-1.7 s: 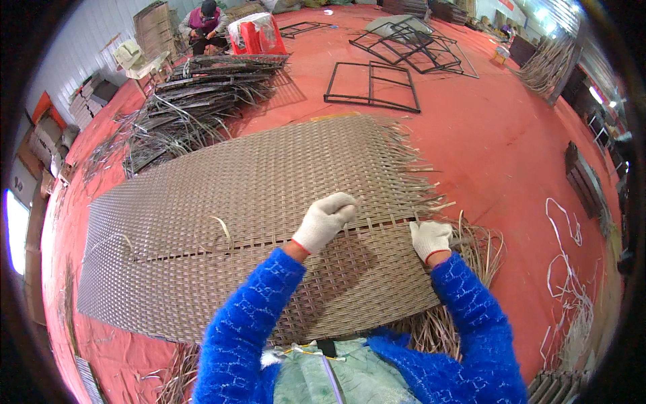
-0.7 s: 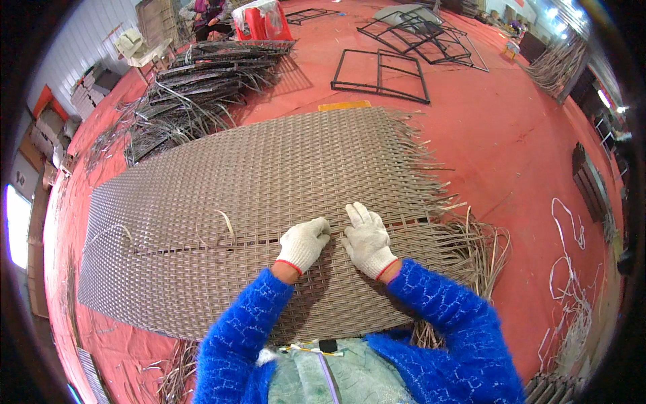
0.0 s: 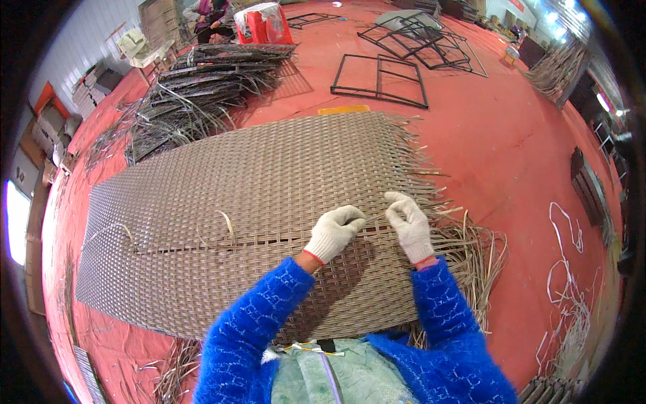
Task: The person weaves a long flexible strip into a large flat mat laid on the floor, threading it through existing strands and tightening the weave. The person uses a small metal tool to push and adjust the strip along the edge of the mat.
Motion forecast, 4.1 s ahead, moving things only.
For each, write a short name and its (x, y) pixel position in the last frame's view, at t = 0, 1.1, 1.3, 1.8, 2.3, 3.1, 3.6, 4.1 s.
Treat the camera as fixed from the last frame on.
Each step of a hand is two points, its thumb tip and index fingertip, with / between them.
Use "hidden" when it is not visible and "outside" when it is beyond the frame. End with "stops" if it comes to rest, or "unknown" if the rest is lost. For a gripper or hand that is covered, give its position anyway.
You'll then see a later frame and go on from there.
left hand: (360, 222)/(362, 221) (358, 232)/(358, 226) (379, 226)/(380, 219) (390, 218)/(392, 213) (377, 232)/(371, 228) (395, 227)/(393, 221) (410, 218)/(409, 215) (401, 226)/(396, 221)
right hand: (388, 212)/(390, 213) (374, 225)/(377, 226) (397, 215)/(399, 214) (392, 229)/(396, 229) (387, 232)/(394, 233) (410, 217)/(412, 218) (413, 222)/(414, 225) (410, 225)/(413, 226)

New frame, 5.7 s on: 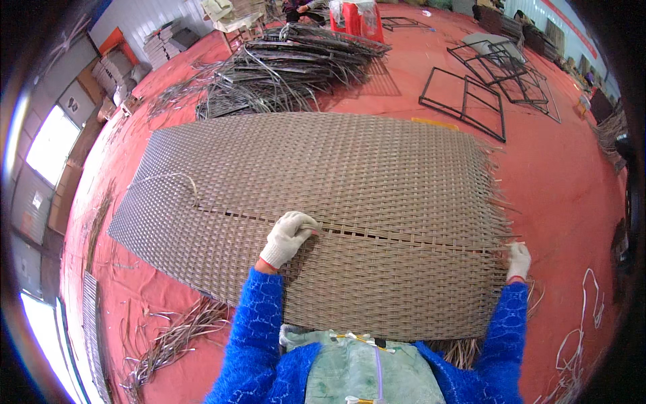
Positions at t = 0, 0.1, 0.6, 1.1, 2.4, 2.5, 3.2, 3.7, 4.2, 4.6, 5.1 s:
long tan rattan strip: (373, 235) (375, 235) (374, 236) (382, 238) (399, 241) (399, 241) (398, 242) (398, 241) (401, 241) (393, 243) (395, 246)
left hand: (309, 235)/(314, 226) (305, 232)/(311, 225) (310, 231)/(316, 229) (315, 234)/(324, 233) (342, 241)/(348, 233) stops
right hand: (515, 243)/(512, 249) (532, 250)/(528, 256) (501, 251)/(504, 248) (499, 249)/(501, 245) (493, 255)/(493, 252) (490, 256)/(491, 253) (484, 258)/(485, 250) (491, 259)/(493, 256) (512, 243)/(505, 238) (506, 252)/(503, 249) (494, 274)/(493, 265)

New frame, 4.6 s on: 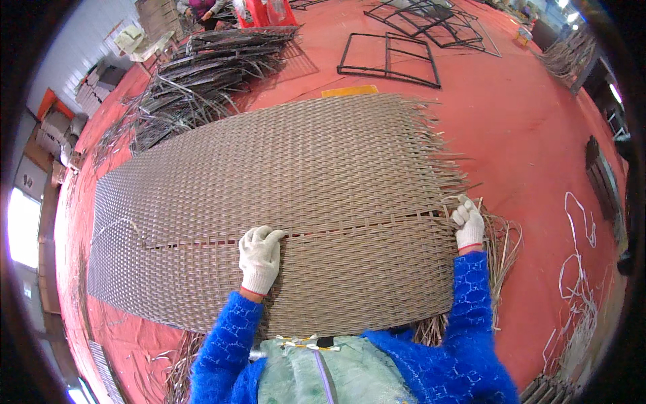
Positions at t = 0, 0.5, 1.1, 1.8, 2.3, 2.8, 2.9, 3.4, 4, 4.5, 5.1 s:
large brown woven rattan mat: (281, 218) (281, 218) (281, 218) (281, 218) (281, 218) (281, 218) (281, 218) (281, 218) (256, 220) (256, 213) (274, 204)
long tan rattan strip: (333, 228) (334, 231) (316, 231) (301, 232) (286, 234) (289, 234) (288, 234) (293, 235) (291, 229) hidden hidden
left hand: (276, 244)/(280, 236) (277, 245)/(281, 237) (279, 244)/(282, 238) (277, 242)/(278, 233) (183, 248)/(184, 241) (188, 245)/(191, 240) (187, 245)/(190, 241) (184, 247)/(186, 240) (142, 300)/(137, 304) (153, 311)/(163, 303) (163, 344)/(173, 360)
right hand: (466, 202)/(461, 201) (457, 231)/(453, 221) (445, 218)/(447, 211) (455, 212)/(457, 209) (470, 192)/(464, 182) (469, 194)/(463, 184) (470, 193)/(463, 183) (467, 199)/(459, 191) (445, 264)/(447, 248) (425, 267)/(424, 261) (458, 241)/(457, 244)

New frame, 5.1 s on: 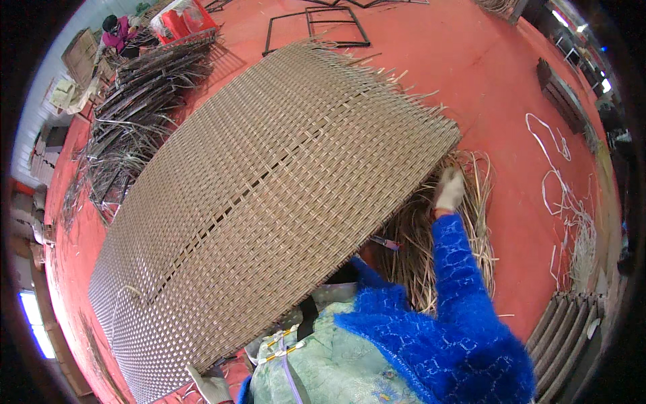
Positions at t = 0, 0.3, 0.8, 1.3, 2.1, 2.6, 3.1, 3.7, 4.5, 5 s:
large brown woven rattan mat: (252, 197) (235, 215) (213, 230) stops
long tan rattan strip: (121, 293) (121, 293) (118, 281) (144, 281) (131, 340) (101, 319) (95, 303) (100, 300) stops
small metal tool with red handle: (386, 242) (364, 247) (303, 258) (170, 270) (187, 257) (159, 292) (157, 294) (157, 285) (158, 289) (158, 290)
left hand: (199, 377)/(215, 389) (204, 378)/(201, 380) (143, 265)/(143, 266) (215, 245)/(215, 235) (130, 351)/(131, 354) (159, 313)/(160, 314) (165, 305)/(165, 306) (160, 292)/(161, 290) (155, 294)/(155, 294) (157, 294)/(156, 296)
right hand: (442, 169)/(442, 174) (369, 234)/(369, 224) (447, 184)/(451, 179) (217, 240)/(208, 237) (218, 246)/(232, 246) (176, 291)/(189, 284) (169, 295)/(177, 288) (165, 277)/(164, 269) (176, 278)/(173, 269) (172, 284)/(171, 275)

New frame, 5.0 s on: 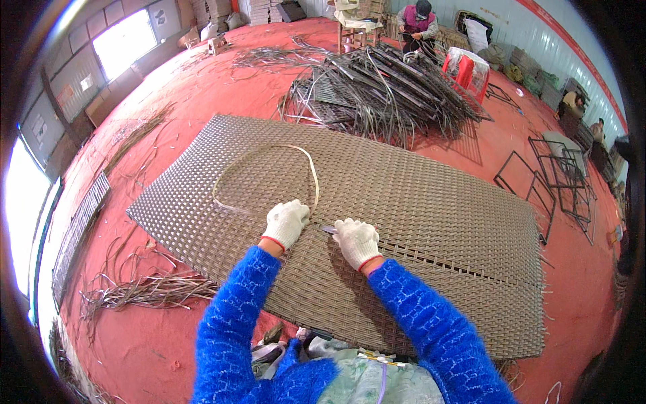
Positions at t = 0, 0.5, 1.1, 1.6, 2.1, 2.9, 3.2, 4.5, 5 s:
long tan rattan strip: (260, 147) (286, 137) (283, 138) (288, 142) (289, 142) (287, 139) (284, 139) (296, 143) (295, 143)
small metal tool with red handle: (332, 230) (337, 232) (358, 236) (363, 233) (354, 236) (359, 237) (365, 240) (380, 243) (380, 238)
left hand: (307, 220)/(303, 219) (307, 219)/(304, 216) (325, 227)/(326, 227) (341, 211)/(340, 211) (324, 225)/(316, 225) (329, 229)/(323, 224) (342, 232)/(345, 228) (344, 219)/(339, 224) (342, 220)/(337, 224)
right hand: (334, 236)/(341, 231) (345, 235)/(349, 235) (370, 239)/(372, 238) (380, 234)/(380, 232) (365, 237)/(366, 236) (369, 240)/(371, 241) (377, 244)/(378, 243) (394, 243)/(392, 240) (395, 238)/(397, 237)

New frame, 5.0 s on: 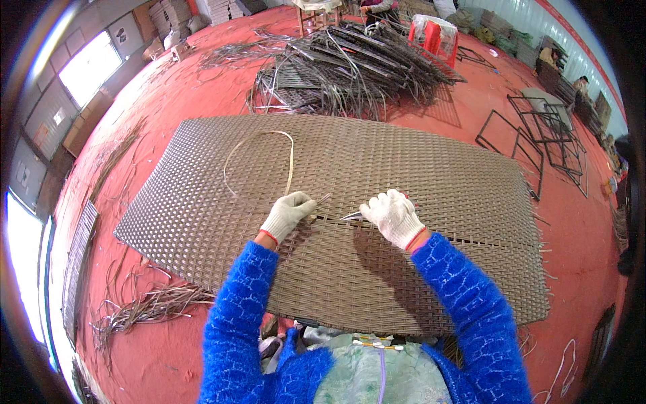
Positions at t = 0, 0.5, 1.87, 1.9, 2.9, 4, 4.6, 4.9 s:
long tan rattan strip: (254, 134) (253, 135) (248, 140) (248, 141) (256, 142) (252, 145) (254, 152) (251, 153)
small metal tool with red handle: (355, 216) (351, 219) (387, 225) (387, 225) (370, 225) (382, 228) (402, 225) (400, 226)
left hand: (315, 203)/(311, 208) (317, 210)/(309, 213) (350, 215)/(350, 213) (354, 215)/(354, 212) (360, 214)/(357, 212) (355, 219)/(357, 219) (387, 212)/(388, 208) (377, 220)/(378, 217)
right hand: (372, 214)/(373, 213) (361, 219)/(364, 219) (402, 226)/(399, 224) (400, 226)/(398, 224) (379, 232)/(379, 223) (395, 231)/(394, 228) (414, 229)/(413, 223) (413, 223)/(412, 220)

